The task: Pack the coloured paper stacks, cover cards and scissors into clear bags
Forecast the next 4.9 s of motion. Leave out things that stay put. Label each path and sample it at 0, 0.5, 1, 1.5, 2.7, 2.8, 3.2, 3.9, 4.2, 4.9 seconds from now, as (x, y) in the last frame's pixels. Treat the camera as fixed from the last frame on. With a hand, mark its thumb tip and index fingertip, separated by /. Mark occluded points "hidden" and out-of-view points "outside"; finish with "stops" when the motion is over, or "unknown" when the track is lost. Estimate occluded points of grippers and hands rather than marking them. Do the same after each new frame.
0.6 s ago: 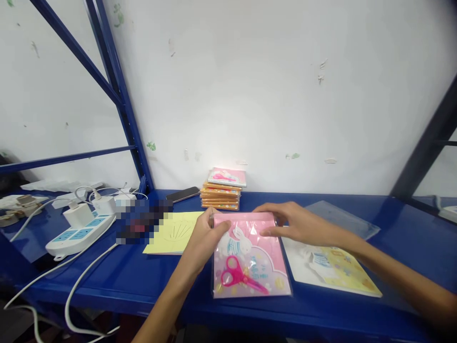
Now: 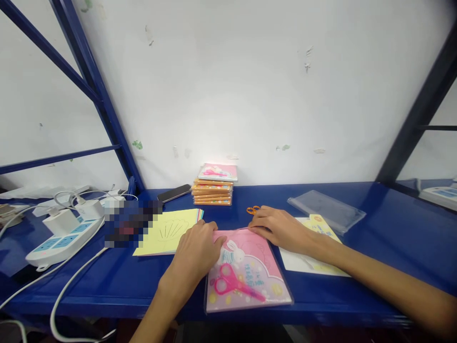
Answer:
clear bag with pink card and paper: (246, 269) (245, 269) (245, 269) (245, 270) (246, 269) (246, 271) (246, 274) (233, 228) (227, 165) (218, 170)
pink scissors: (236, 284) (235, 285) (236, 285) (236, 286) (236, 284) (235, 286) (237, 294) (225, 246) (218, 168) (214, 170)
coloured paper stack with yellow top sheet: (170, 232) (170, 232) (170, 232) (170, 232) (170, 232) (170, 232) (170, 232) (170, 232) (170, 232) (181, 233)
left hand: (220, 235)/(217, 240) (231, 239)/(234, 236) (235, 241)/(240, 244) (233, 243)/(240, 244) (234, 234)/(233, 239) (232, 234)/(232, 238) (227, 228)/(230, 232) (201, 203)/(201, 193) (169, 203)/(171, 203) (176, 223)/(170, 216)
right hand: (252, 229)/(250, 234) (254, 231)/(251, 235) (249, 229)/(255, 241) (250, 226)/(257, 242) (256, 214)/(259, 223) (254, 219)/(258, 225) (250, 222)/(257, 230) (252, 225)/(250, 228) (242, 163)/(240, 171) (228, 203)/(246, 220)

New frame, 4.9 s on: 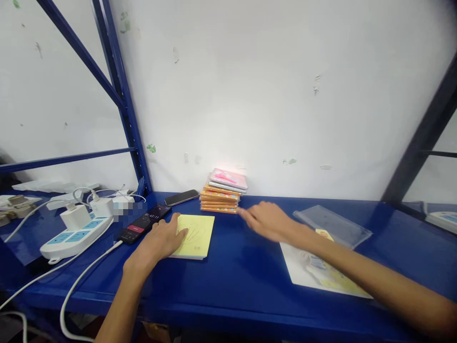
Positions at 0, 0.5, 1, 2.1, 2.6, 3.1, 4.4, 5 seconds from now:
coloured paper stack with yellow top sheet: (191, 236) (221, 243) (217, 240) (220, 236) (219, 241) (220, 242) (244, 231) (244, 230)
yellow illustrated cover card: (323, 264) (323, 264) (323, 264) (323, 264) (323, 264) (323, 264) (328, 259) (338, 278)
left hand: (186, 226)/(180, 219) (210, 230)/(208, 218) (206, 214)/(205, 209) (211, 214)/(208, 202) (218, 218)/(222, 222) (221, 213)/(224, 217) (243, 224)/(233, 208) (247, 230)/(238, 212)
right hand: (239, 210)/(255, 229) (231, 238)/(248, 250) (231, 239)/(248, 250) (231, 240)/(248, 250) (231, 241)/(249, 251) (231, 242)/(249, 251) (312, 227)/(300, 224) (334, 253)/(313, 242)

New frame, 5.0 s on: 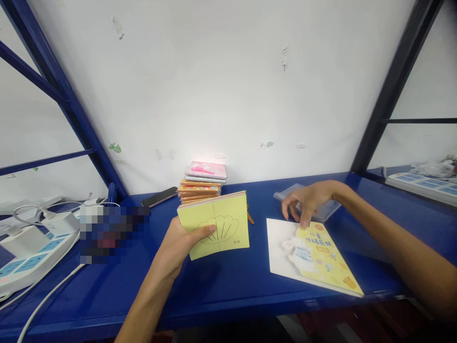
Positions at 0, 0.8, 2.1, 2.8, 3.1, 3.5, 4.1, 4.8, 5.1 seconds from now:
coloured paper stack with yellow top sheet: (216, 225) (231, 236) (223, 217) (225, 221) (230, 222) (216, 213) (219, 215) (199, 208) (198, 206)
yellow illustrated cover card: (309, 253) (297, 262) (239, 220) (238, 223) (242, 225) (229, 209) (232, 210) (214, 202) (213, 201)
clear plastic bag: (313, 204) (313, 204) (313, 204) (313, 204) (313, 204) (291, 195) (265, 183) (258, 184) (254, 186)
left hand: (220, 224)/(213, 206) (228, 228)/(228, 213) (229, 219)/(203, 197) (236, 228)/(228, 209) (238, 227)/(229, 211) (217, 214)/(208, 201) (215, 214)/(207, 201) (205, 207)/(192, 196) (201, 206)/(191, 195)
right hand: (307, 229)/(290, 222) (297, 233)/(294, 230) (247, 234)/(235, 223) (248, 214)/(243, 195) (266, 190)/(260, 181) unknown

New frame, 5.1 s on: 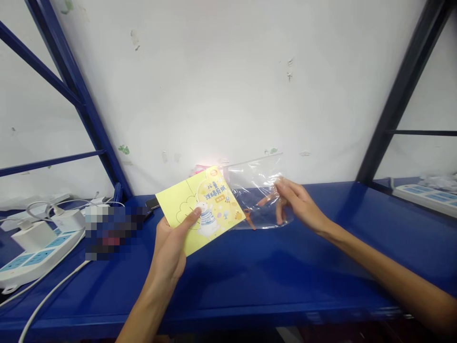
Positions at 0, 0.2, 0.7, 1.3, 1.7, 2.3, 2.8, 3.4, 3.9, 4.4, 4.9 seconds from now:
coloured paper stack with yellow top sheet: (201, 210) (203, 210) (206, 218) (206, 219) (206, 219) (207, 223) (203, 218) (202, 215) (202, 216) (205, 207) (234, 243)
yellow illustrated cover card: (216, 205) (217, 207) (218, 215) (218, 217) (218, 217) (219, 223) (215, 216) (216, 212) (216, 213) (218, 207) (237, 230)
clear plastic bag: (257, 192) (259, 198) (261, 203) (262, 203) (261, 204) (264, 206) (263, 204) (259, 204) (259, 208) (248, 199) (240, 214)
left hand: (204, 209)/(194, 198) (207, 210)/(197, 199) (207, 216)/(200, 204) (206, 218)/(201, 206) (206, 218)/(201, 206) (205, 220)/(205, 212) (203, 217)/(199, 206) (204, 215)/(198, 204) (203, 216)/(195, 202) (203, 216)/(198, 205) (214, 231)/(225, 216)
right hand: (276, 183)/(275, 196) (269, 190)/(257, 190) (274, 188)/(255, 177) (273, 190)/(256, 178) (272, 190)/(254, 178) (274, 188)/(257, 176) (271, 189)/(253, 181) (267, 194)/(249, 188) (265, 198)/(255, 196) (266, 199)/(271, 164) (258, 224)/(245, 219)

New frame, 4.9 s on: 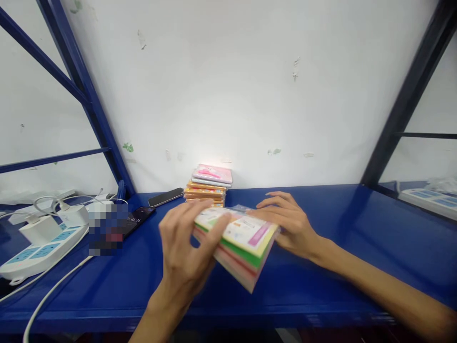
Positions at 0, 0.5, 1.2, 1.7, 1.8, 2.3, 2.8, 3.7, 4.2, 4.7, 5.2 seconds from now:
coloured paper stack with yellow top sheet: (237, 242) (243, 193) (218, 228) (221, 231) (221, 231) (220, 233) (219, 234) (216, 236) (221, 238) (232, 266) (231, 268)
yellow illustrated cover card: (240, 230) (241, 207) (216, 239) (220, 241) (220, 241) (219, 243) (217, 244) (215, 246) (219, 249) (232, 274) (231, 276)
clear plastic bag: (244, 213) (245, 228) (218, 227) (221, 230) (221, 230) (220, 231) (219, 232) (216, 234) (221, 236) (232, 266) (231, 268)
orange scissors: hidden hidden hidden (259, 240) (259, 237) (271, 200) (242, 201) (226, 231) (231, 245) (240, 265) (239, 266)
left hand: (216, 230)/(229, 215) (226, 215)/(226, 205) (201, 205)/(199, 196) (204, 205)/(206, 199) (203, 204)/(206, 198) (200, 207)/(185, 200) (201, 214)/(194, 202) (200, 211)/(193, 201) (204, 212)/(201, 205) (208, 235)/(209, 240) (225, 240)/(224, 228)
right hand: (261, 224)/(247, 218) (258, 216)/(251, 212) (254, 226)/(242, 212) (255, 238)/(242, 219) (256, 238)/(243, 218) (267, 208)/(263, 200) (240, 203)/(239, 196) (224, 204)/(219, 201) (245, 211)/(239, 200) (242, 227)/(240, 229) (246, 227)/(239, 229)

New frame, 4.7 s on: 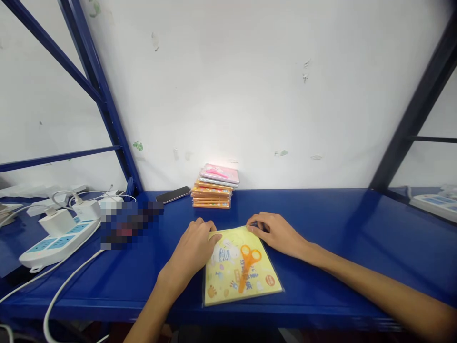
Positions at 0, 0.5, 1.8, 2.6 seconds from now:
left hand: (216, 233)/(217, 238) (233, 239)/(231, 226) (232, 244)/(235, 240) (231, 243)/(233, 242)
right hand: (249, 227)/(247, 229) (253, 226)/(246, 228) (264, 231)/(249, 235) (263, 232)/(244, 234)

